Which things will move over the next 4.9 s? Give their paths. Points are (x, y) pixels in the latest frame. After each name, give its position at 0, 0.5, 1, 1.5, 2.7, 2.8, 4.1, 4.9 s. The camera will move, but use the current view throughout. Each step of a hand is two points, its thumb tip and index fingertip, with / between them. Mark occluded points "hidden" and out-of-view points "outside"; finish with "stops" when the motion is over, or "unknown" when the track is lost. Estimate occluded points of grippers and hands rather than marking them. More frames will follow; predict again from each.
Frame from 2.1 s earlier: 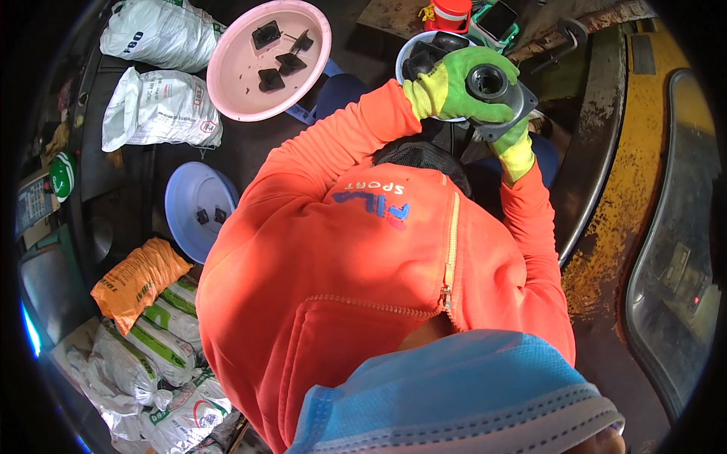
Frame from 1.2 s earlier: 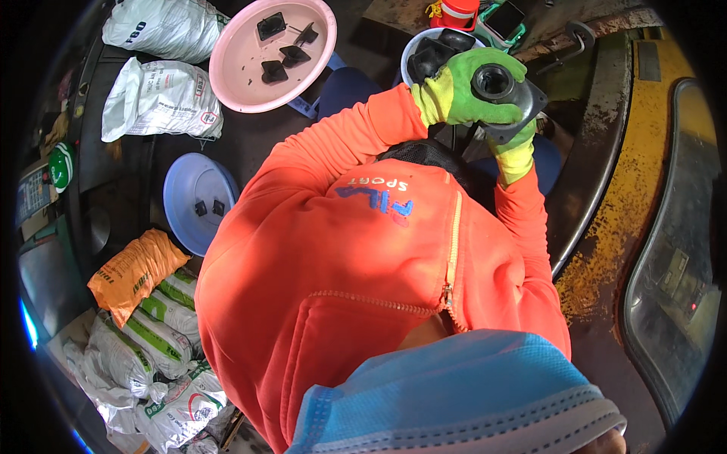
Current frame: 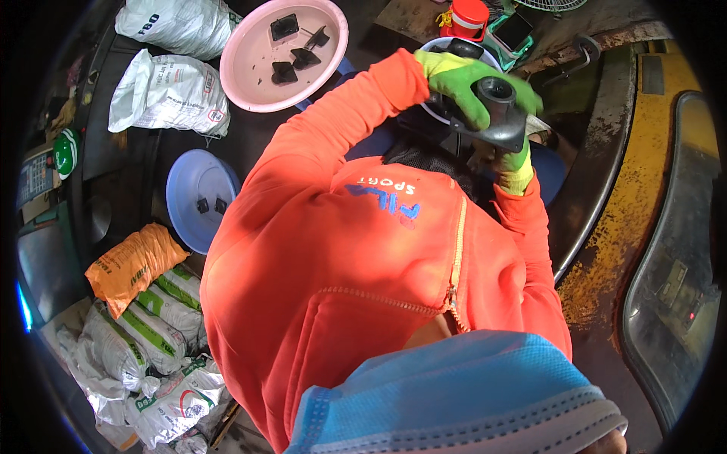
black plastic horn with square flange: (495, 111) (513, 108) (493, 137) (511, 93) (520, 103) (518, 98) (452, 30) (518, 63)
left hand: (476, 127)/(523, 115) (518, 126)/(530, 96) (485, 152)/(520, 141) (519, 116)/(525, 78) (500, 127)/(534, 93) (508, 122)/(533, 79) (444, 23)/(472, 29) (515, 105)/(530, 82)
right hand: (470, 112)/(474, 86) (480, 111)/(493, 89) (460, 135)/(467, 101) (490, 100)/(498, 82) (483, 109)/(490, 85) (489, 105)/(497, 82) (562, 133)/(553, 113) outside

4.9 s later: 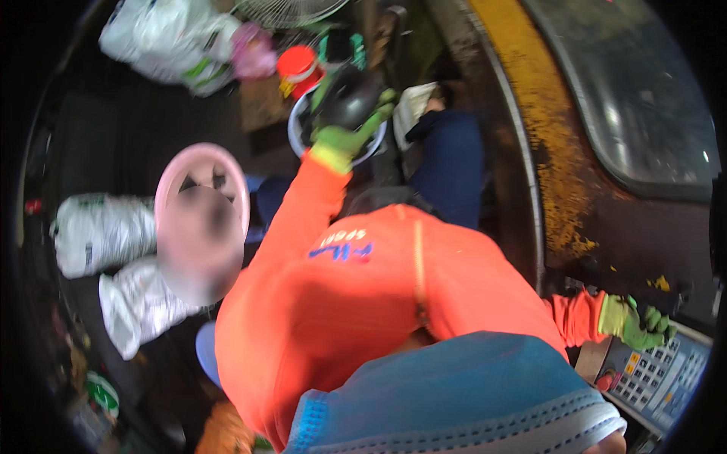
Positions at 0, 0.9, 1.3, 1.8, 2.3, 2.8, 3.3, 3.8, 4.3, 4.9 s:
black plastic horn with square flange: (348, 98) (559, 89) (481, 55) (388, 112) (411, 152) (290, 187) (221, 214) (184, 231) stops
small dark trimming knife: hidden hidden hidden hidden hidden hidden hidden (587, 113) (594, 177) (611, 204)
yellow sliding machine door with window: (630, 91) (630, 91) (630, 91) (630, 91) (630, 91) hidden hidden (666, 75) stops
left hand: (385, 117)/(379, 88) (551, 82)/(563, 77) (465, 38)/(475, 36) (359, 88)/(370, 78) (408, 127)/(420, 101) (209, 234)/(205, 224) (206, 189)/(209, 179) (332, 151)/(339, 149) (334, 167)/(334, 164) unknown
right hand: (663, 338)/(669, 324) (696, 146)/(693, 145) (682, 123)/(683, 131) unknown

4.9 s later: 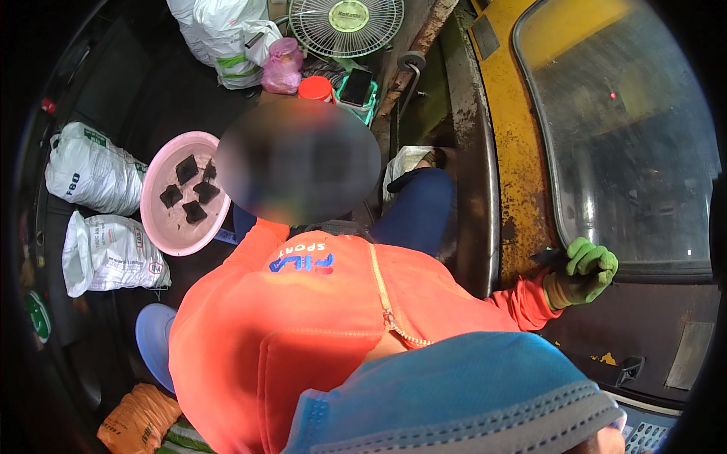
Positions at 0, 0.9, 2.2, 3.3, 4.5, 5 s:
black plastic horn with square flange: hidden hidden hidden (363, 152) (373, 161) (373, 170)
right hand: (603, 279)/(601, 262) (601, 274)/(594, 267) (592, 270)/(592, 259) (385, 150)/(370, 148) (347, 173)/(348, 150) (351, 207)/(343, 173)

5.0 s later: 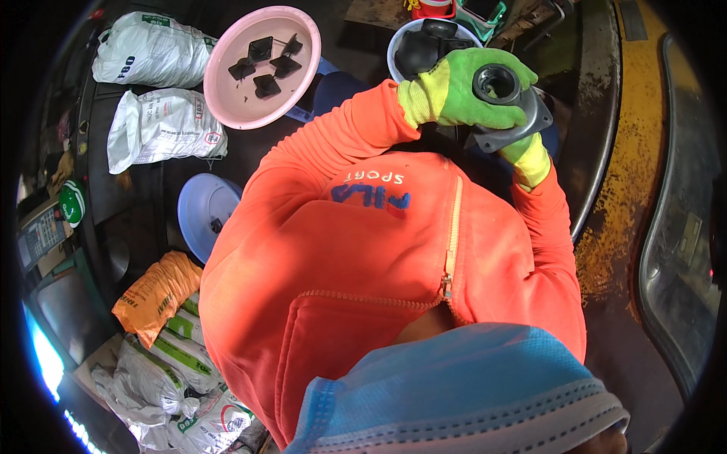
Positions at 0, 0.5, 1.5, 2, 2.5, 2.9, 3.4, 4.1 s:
black plastic horn with square flange: (507, 100) (510, 83) (484, 135) (465, 38) (446, 59) (444, 69) (444, 60) (459, 36)
small dark trimming knife: hidden hidden hidden (503, 83) (512, 69) (482, 66) (478, 71) (480, 81)
left hand: (510, 121)/(522, 87) (519, 107)/(526, 62) (466, 157)/(513, 145) (481, 56)/(476, 23) (421, 27)/(458, 26) (441, 41)/(463, 28) (434, 49)/(464, 38) (459, 58)/outside
right hand: (465, 128)/(469, 88) (478, 92)/(499, 65) (441, 143)/(449, 102) (515, 61)/(485, 55) (498, 61)/(513, 50) (486, 75)/(480, 57) (477, 78)/(472, 64) (487, 77)/(461, 81)

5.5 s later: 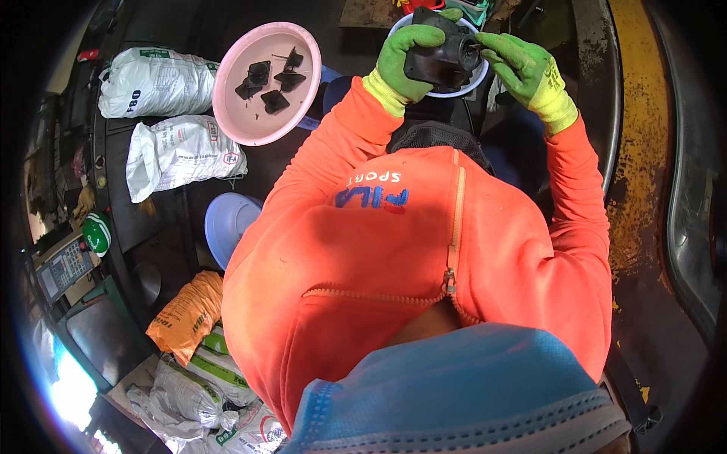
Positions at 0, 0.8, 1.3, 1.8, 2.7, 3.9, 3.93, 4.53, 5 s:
black plastic horn with square flange: (442, 51) (434, 33) (441, 35) (331, 26) hidden (457, 46) (457, 44) (491, 54) (487, 59)
small dark trimming knife: (479, 47) (471, 51) (474, 76) (503, 68) (499, 84) (476, 108) (475, 110) hidden hidden
left hand: (432, 39)/(463, 17) (428, 46)/outside (453, 67)/outside (311, 31)/(318, 10) (275, 99)/(279, 92) (457, 61)/(446, 7) (459, 59)/(449, 7) (502, 77)/(482, 26) (501, 80)/(493, 32)
right hand: (486, 57)/(476, 37) (473, 60)/(465, 45) (477, 61)/(453, 69) (505, 20)/(488, 14) (516, 59)/(512, 46) (482, 47)/(472, 50) (483, 47)/(472, 50) (473, 67)/(479, 43) (461, 76)/(459, 49)

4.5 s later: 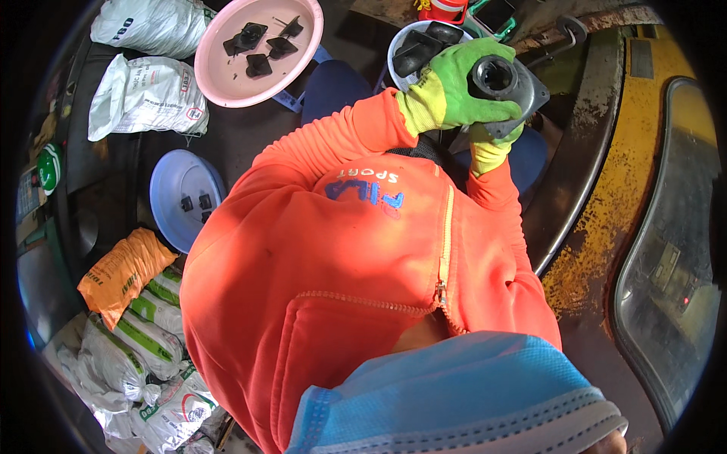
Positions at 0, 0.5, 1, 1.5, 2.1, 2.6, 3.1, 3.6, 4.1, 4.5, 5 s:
black plastic horn with square flange: (504, 89) (501, 92) (470, 116) (502, 97) (491, 119) (506, 90) (495, 95) (479, 125) (430, 21) (439, 29) (469, 58)
small dark trimming knife: hidden hidden hidden hidden hidden hidden hidden hidden (490, 110) (509, 109) (530, 79)
left hand: (508, 113)/(509, 61) (508, 116)/(519, 71) (465, 130)/(508, 120) (510, 119)/(521, 80) (487, 142)/(513, 119) (481, 94)/(519, 55) (501, 118)/(515, 85) (473, 148)/(506, 131) (474, 65)/(476, 44) (453, 42)/(472, 39) (486, 82)/(498, 52)
right hand: (480, 93)/(495, 73) (467, 98)/(476, 73) (445, 106)/(453, 76) (467, 96)/(488, 68) (460, 128)/(469, 89) (461, 95)/(483, 59) (457, 110)/(474, 76) (452, 135)/(456, 95) (504, 88)/(484, 87) (524, 98)/(503, 84) (503, 71)/(503, 63)

